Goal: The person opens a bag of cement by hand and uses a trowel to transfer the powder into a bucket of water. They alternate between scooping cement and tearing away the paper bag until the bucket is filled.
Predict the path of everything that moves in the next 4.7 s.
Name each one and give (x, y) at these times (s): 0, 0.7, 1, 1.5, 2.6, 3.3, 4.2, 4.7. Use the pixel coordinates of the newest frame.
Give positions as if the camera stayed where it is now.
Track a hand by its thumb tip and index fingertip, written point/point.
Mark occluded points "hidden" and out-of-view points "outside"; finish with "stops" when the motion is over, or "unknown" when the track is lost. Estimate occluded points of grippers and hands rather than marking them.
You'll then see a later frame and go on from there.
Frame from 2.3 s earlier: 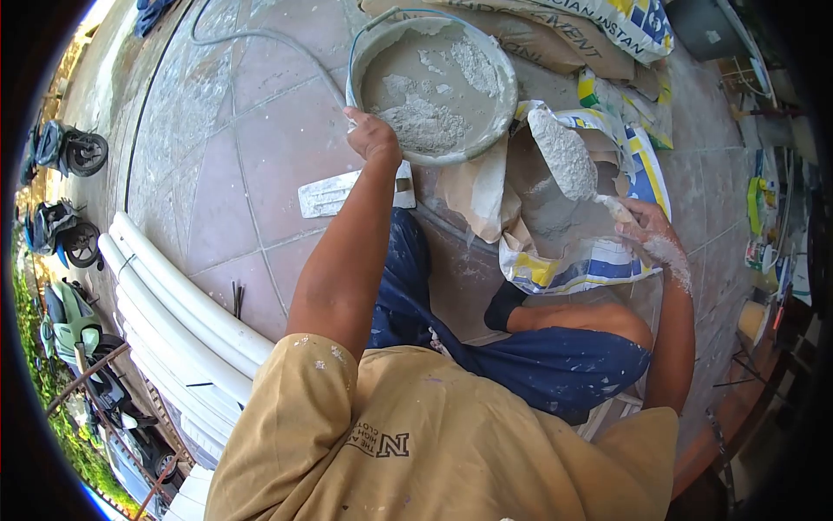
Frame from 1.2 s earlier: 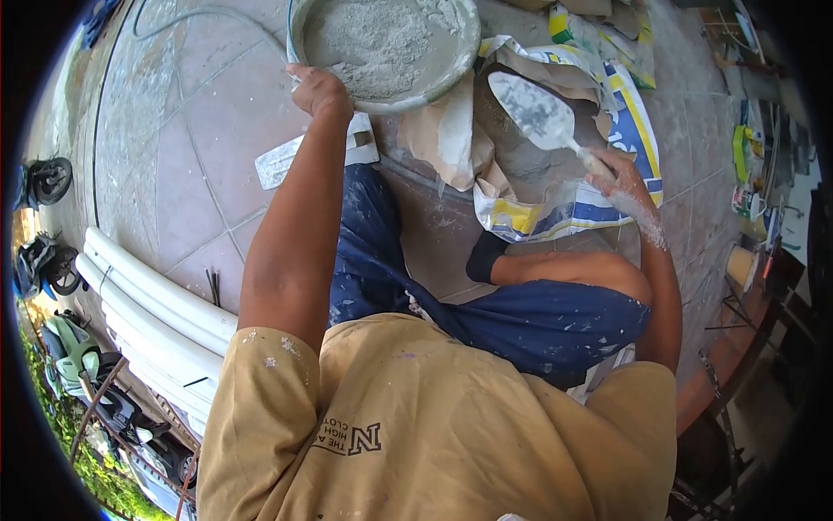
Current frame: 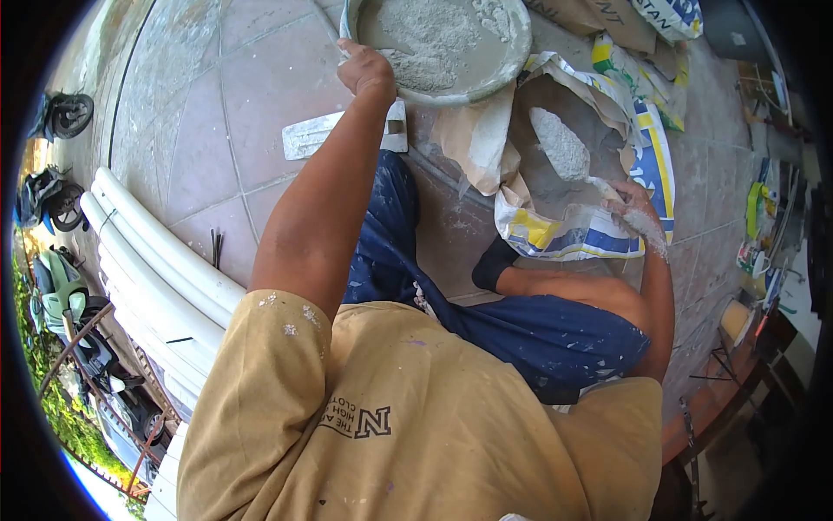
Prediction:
pointed trowel with wooden handle: (568, 152) (453, 1) (458, 17) (583, 161) (541, 154) (565, 98) (580, 103) (618, 175)
right hand: (605, 205)/(604, 186) (515, 14)/(516, 16) (523, 21)/(520, 24) (614, 210)/(614, 200) (547, 174)/(547, 159) (636, 168)/(630, 137) (633, 172)/(637, 153) (615, 234)/(626, 231)

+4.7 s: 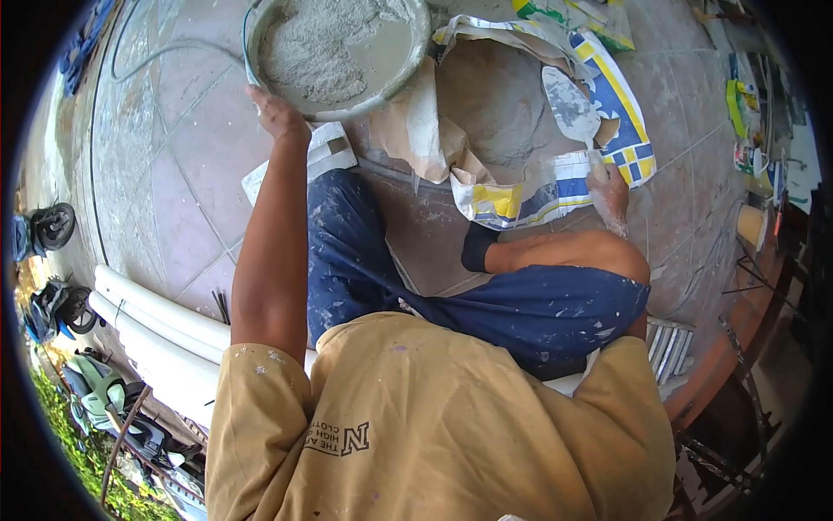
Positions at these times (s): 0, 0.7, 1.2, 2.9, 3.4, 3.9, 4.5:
pointed trowel with wooden handle: (574, 115) (717, 62) (719, 35) hidden hidden (699, 165) (694, 169)
torn white, blue and yellow paper cement bag: (510, 120) (529, 92) (528, 102) hidden hidden (534, 99) (543, 102)
left hand: (249, 89)/(275, 94) (514, 150)/(517, 161) (514, 182)/(520, 191) unknown
right hand: (591, 176)/(602, 169) (651, 93)/(666, 89) (647, 79)/(664, 77) unknown

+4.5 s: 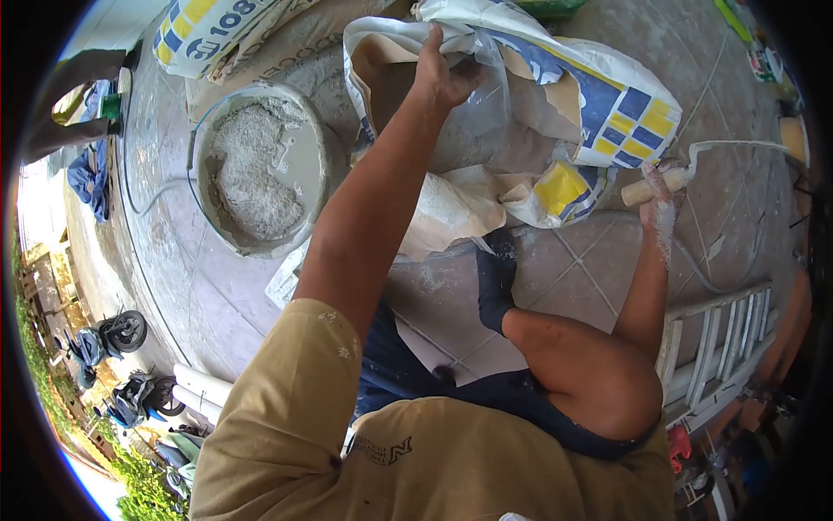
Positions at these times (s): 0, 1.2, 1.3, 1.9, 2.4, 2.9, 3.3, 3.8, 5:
pointed trowel with wooden handle: (722, 145) (724, 147) (726, 134) (723, 131) (702, 116) (708, 118) (730, 141) (730, 162) (749, 153)
torn white, blue and yellow paper cement bag: (514, 124) (497, 121) (492, 100) (497, 96) (494, 93) (495, 95) (516, 91) (512, 91) (497, 106)
left hand: (445, 30)/(466, 42) outside outside outside outside outside outside outside (472, 200)/(452, 169)
right hand: (647, 162)/(663, 164) (643, 151)/(660, 140) (641, 152)/(657, 139) (637, 152)/(652, 137) (622, 160)/(638, 144) (630, 161)/(647, 147) (651, 169)/(667, 159) (488, 253)/(487, 230) (657, 165)/(670, 168)

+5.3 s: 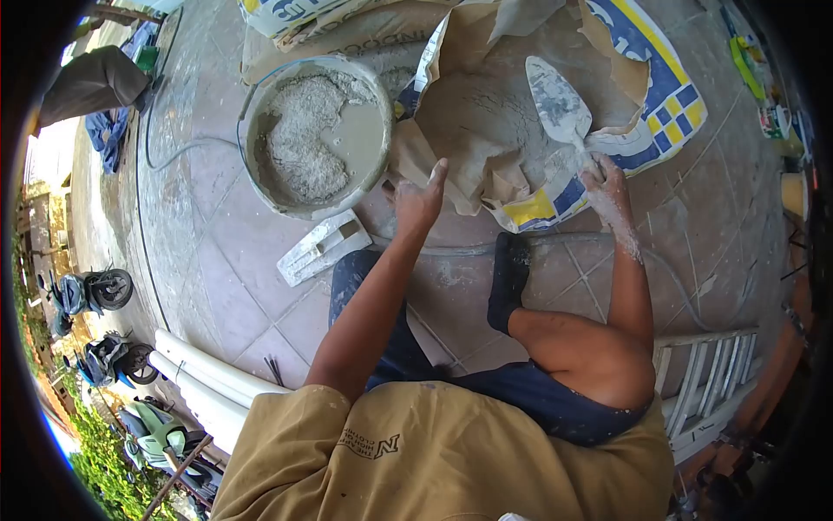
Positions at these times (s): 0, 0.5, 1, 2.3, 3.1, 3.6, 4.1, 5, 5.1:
pointed trowel with wooden handle: (561, 108) (538, 109) (484, 133) (328, 133) (298, 78) (305, 142) (310, 150) (435, 99) (443, 70)
torn white, blue and yellow paper cement bag: (527, 111) (544, 117) (533, 105) (536, 122) stops
left hand: (451, 166)/(420, 162) (452, 164)/(435, 152) (443, 189)/(413, 183) (246, 189)/(267, 189) stops
right hand: (581, 171)/(588, 161) (555, 153)/(559, 140) (534, 163)/(533, 157) (385, 96)/(365, 85) (363, 73)/(346, 56) (385, 116)/(358, 108) (378, 128)/(367, 110) (501, 92)/(504, 74) (521, 77)/(519, 49)

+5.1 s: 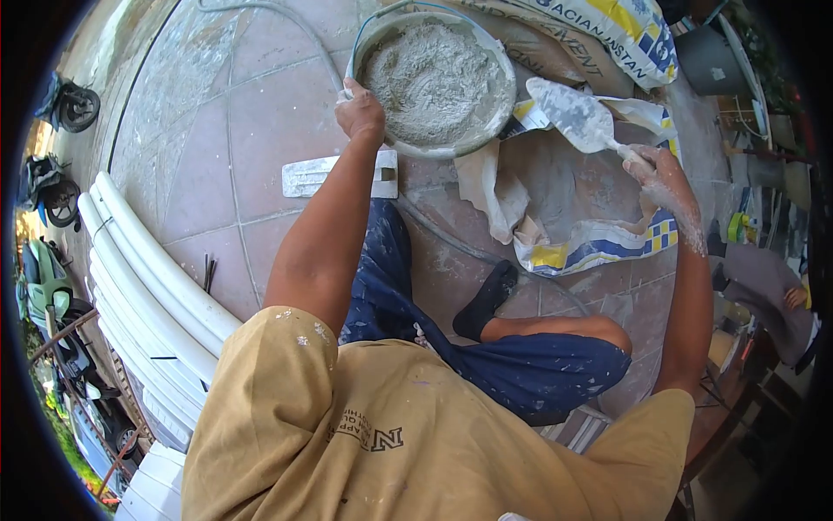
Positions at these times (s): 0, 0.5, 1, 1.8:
pointed trowel with wooden handle: (579, 120) (501, 111) (608, 170) (546, 137)
right hand: (625, 163)/(629, 145) (546, 158)/(545, 137) (614, 227)/(625, 211) (588, 169)/(591, 178)

